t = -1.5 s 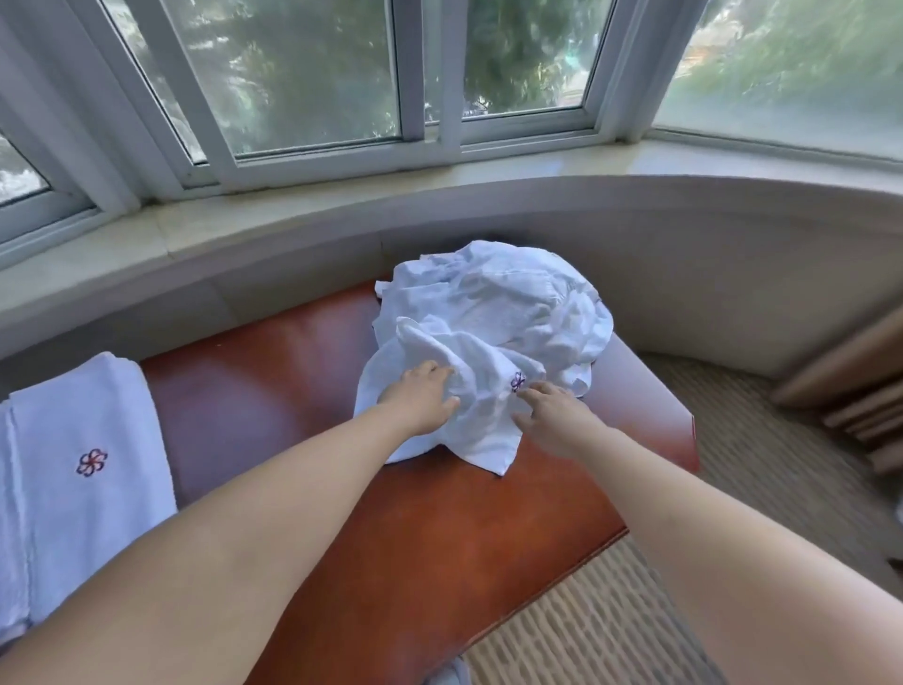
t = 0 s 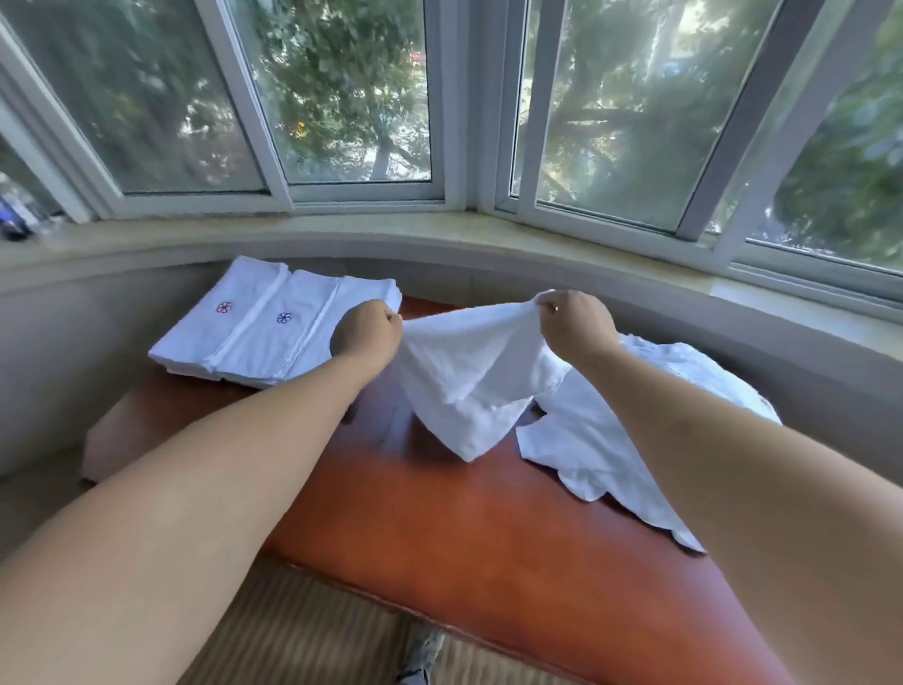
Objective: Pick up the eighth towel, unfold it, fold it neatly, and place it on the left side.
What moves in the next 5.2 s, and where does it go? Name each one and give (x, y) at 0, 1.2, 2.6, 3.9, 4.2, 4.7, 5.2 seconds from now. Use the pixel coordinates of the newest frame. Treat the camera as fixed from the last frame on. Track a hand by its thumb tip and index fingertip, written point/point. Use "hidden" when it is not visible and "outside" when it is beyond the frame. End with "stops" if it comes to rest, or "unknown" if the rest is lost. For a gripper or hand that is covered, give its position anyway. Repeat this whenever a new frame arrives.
white towel with purple flower: (473, 370) (442, 440) (438, 400) (433, 417) (437, 396) (469, 439) (453, 345)
left hand: (379, 325)/(380, 338) (417, 443)/(406, 430) (419, 410)/(417, 415) (396, 353)/(398, 353) (372, 308)/(370, 309) (347, 404)/(348, 402) (347, 228)/(348, 234)
right hand: (559, 311)/(536, 319) (509, 453)/(507, 445) (468, 377)/(466, 378) (474, 405)/(471, 393) (514, 368)/(509, 364) (590, 426)/(577, 430) (588, 231)/(564, 232)

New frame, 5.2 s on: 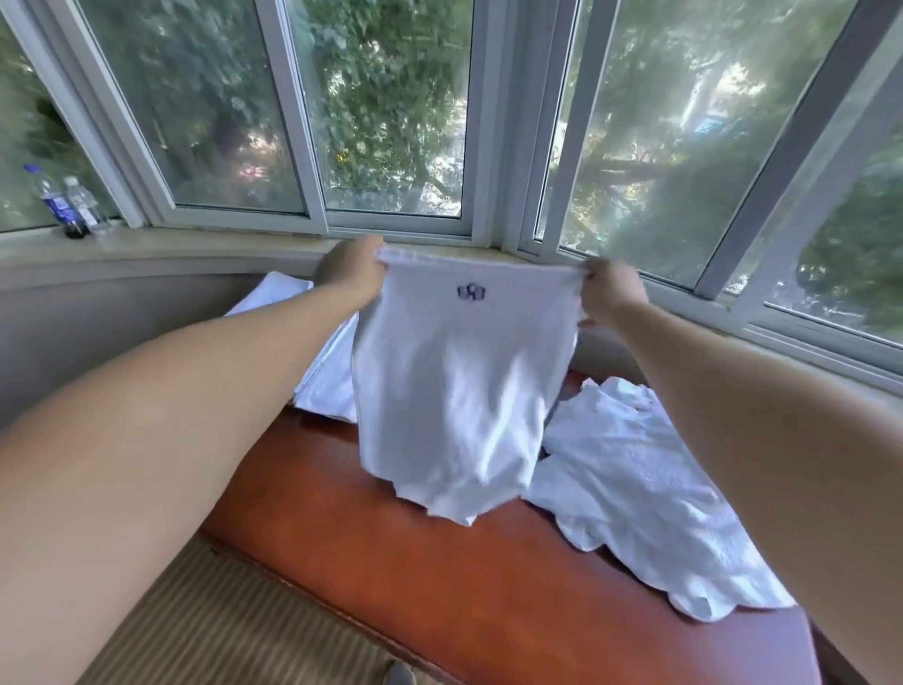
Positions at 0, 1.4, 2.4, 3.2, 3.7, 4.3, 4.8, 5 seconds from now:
white towel with purple flower: (463, 381) (470, 519) (465, 462) (464, 471) (463, 462) (461, 345) (446, 486) (441, 505)
left hand: (377, 263)/(377, 269) (361, 582)/(369, 570) (407, 398)/(408, 399) (400, 408)/(402, 398) (397, 400)/(399, 397) (364, 328)/(368, 329) (352, 556)/(357, 555) (343, 584)/(346, 580)
right hand: (602, 287)/(579, 286) (596, 604)/(581, 576) (535, 403)/(536, 408) (531, 410)/(527, 404) (532, 401)/(531, 402) (562, 337)/(554, 333) (541, 554)/(526, 547) (536, 579)/(527, 573)

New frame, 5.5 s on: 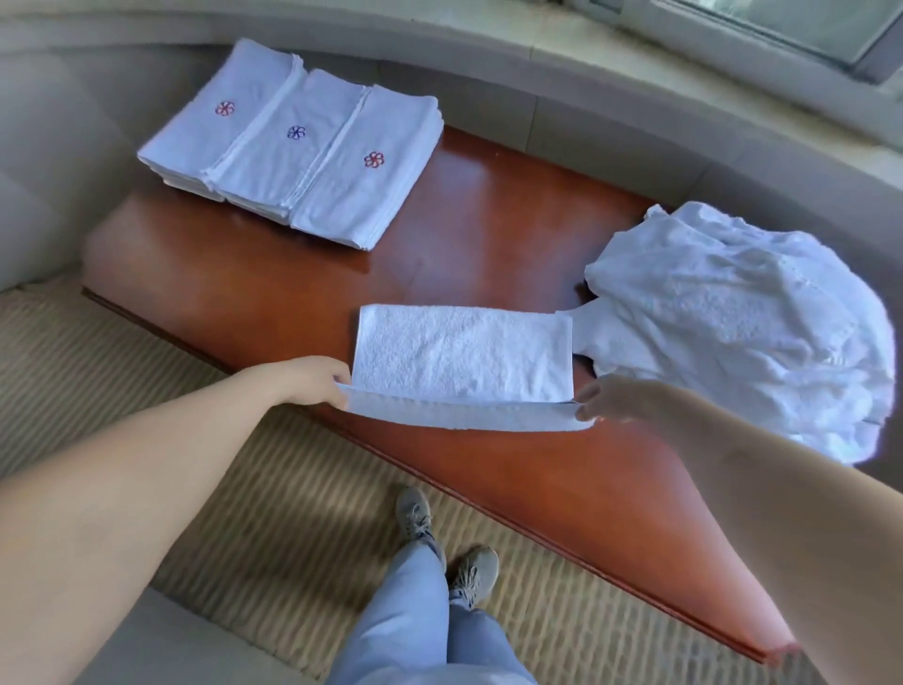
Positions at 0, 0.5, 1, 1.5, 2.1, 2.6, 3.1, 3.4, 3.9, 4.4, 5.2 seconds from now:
white towel with purple flower: (464, 367) (464, 347) (464, 345) (464, 342) (466, 348) (466, 348) (482, 365) (475, 359) (463, 326) (313, 254) (53, 122)
left hand: (345, 405)/(344, 398) (372, 310)/(372, 308) (374, 302)/(374, 300) (395, 319)/(393, 289) (412, 349)/(411, 320) (431, 345)/(432, 318) (538, 327)/(547, 304) (537, 317)/(538, 318) (490, 270)/(493, 269) (238, 174)/(206, 154) outside
right hand: (580, 415)/(571, 402) (570, 321)/(568, 324) (559, 310)/(559, 313) (541, 326)/(545, 295) (503, 352)/(511, 326) (538, 368)/(540, 339) (569, 381)/(588, 373) (560, 384)/(572, 387) (551, 328)/(561, 326) (382, 156)/(382, 166) outside/(82, 10)

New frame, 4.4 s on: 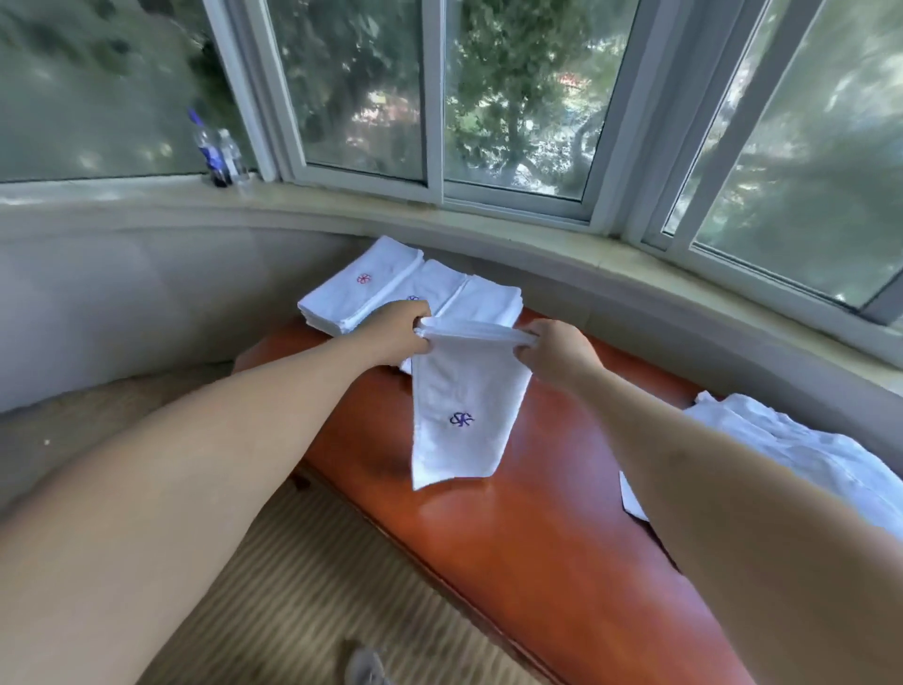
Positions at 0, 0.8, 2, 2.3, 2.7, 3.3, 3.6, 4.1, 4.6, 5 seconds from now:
white towel with purple flower: (463, 404) (315, 301) (390, 264) (403, 285) (412, 301) stops
left hand: (428, 347)/(416, 335) (289, 237)/(296, 223) (390, 215)/(388, 215) (405, 239)/(405, 237) (427, 252)/(428, 251) (424, 255)/(429, 245) (413, 297)/(424, 287) (390, 317)/(400, 306) (354, 344)/(369, 329) (345, 313)/(362, 299)
right hand: (528, 350)/(524, 354) (365, 246)/(362, 251) (434, 224)/(437, 230) (448, 248)/(449, 253) (463, 265)/(463, 264) (460, 277)/(472, 273) (421, 300)/(432, 290) (399, 322)/(414, 310) (370, 357)/(384, 340) (366, 327)/(386, 316)

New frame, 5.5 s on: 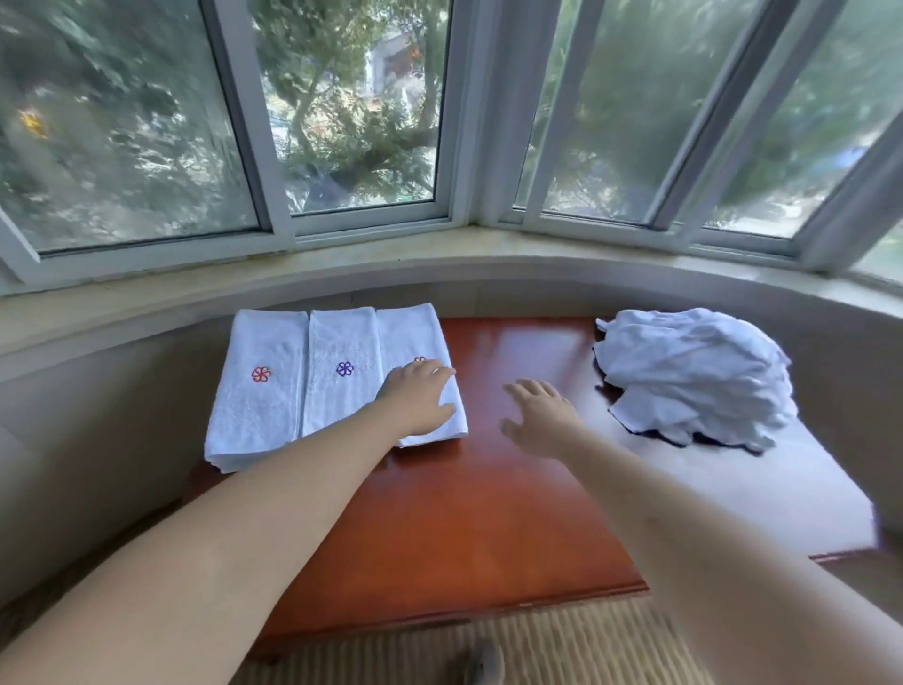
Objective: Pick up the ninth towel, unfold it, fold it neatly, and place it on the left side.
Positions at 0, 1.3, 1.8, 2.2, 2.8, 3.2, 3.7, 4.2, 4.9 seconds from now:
white towel with red flower: (698, 370) (698, 370) (698, 370) (704, 384) (715, 385) (761, 346) (782, 307) (766, 380) (685, 412)
left hand: (454, 403)/(450, 367) (830, 431)/(822, 411) (765, 387)/(754, 377) (718, 352)/(716, 344) (737, 333)/(731, 332) (794, 276)/(795, 277) (839, 232)/(845, 230) (862, 283)/(862, 279) (769, 308)/(782, 322)
right hand: (500, 420)/(505, 381) outside/(890, 435) (830, 407)/(812, 390) (772, 372)/(759, 357) (782, 355)/(790, 350) (861, 279)/(861, 278) (902, 236)/outside (860, 314)/(852, 301) (787, 386)/(772, 388)

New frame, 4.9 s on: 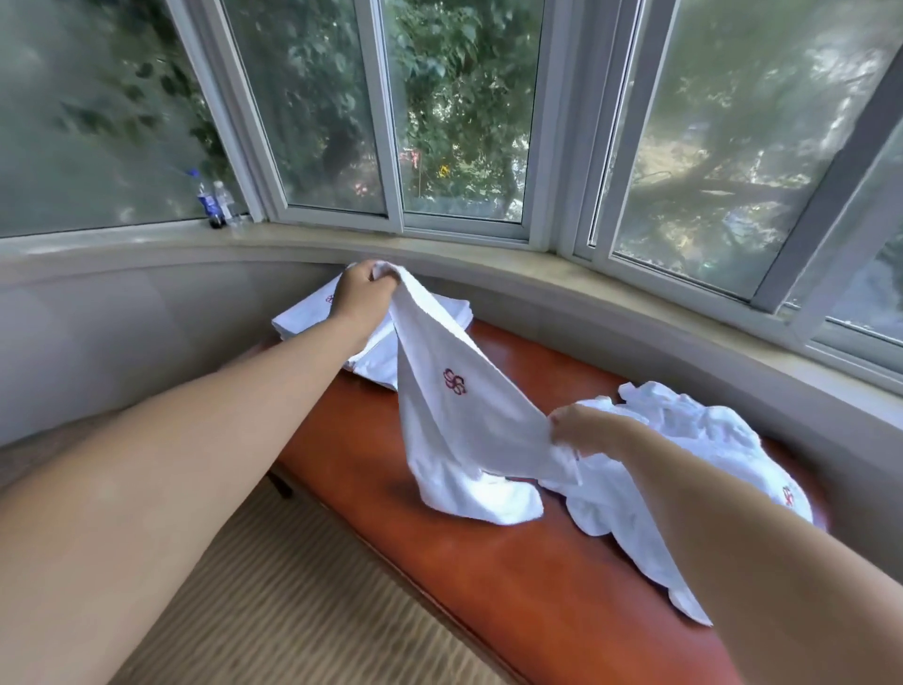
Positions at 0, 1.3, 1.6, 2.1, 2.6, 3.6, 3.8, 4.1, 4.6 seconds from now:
white towel with red flower: (454, 410) (475, 385) (492, 310) (476, 410) (460, 527) (469, 485) (471, 495) (473, 508) (473, 512)
left hand: (390, 275)/(390, 288) (368, 290)/(374, 284) (372, 215)/(377, 217) (371, 409)/(375, 410) (336, 537)/(338, 538) (396, 395)/(393, 394) (402, 403)/(401, 404) (422, 416)/(425, 414) (442, 424)/(438, 419)
right hand: (554, 438)/(549, 437) (602, 319)/(598, 310) (643, 248)/(638, 227) (594, 443)/(594, 456) (561, 596)/(564, 578) (565, 420)/(562, 429) (559, 429)/(553, 428) (548, 431)/(547, 426) (497, 438)/(504, 436)

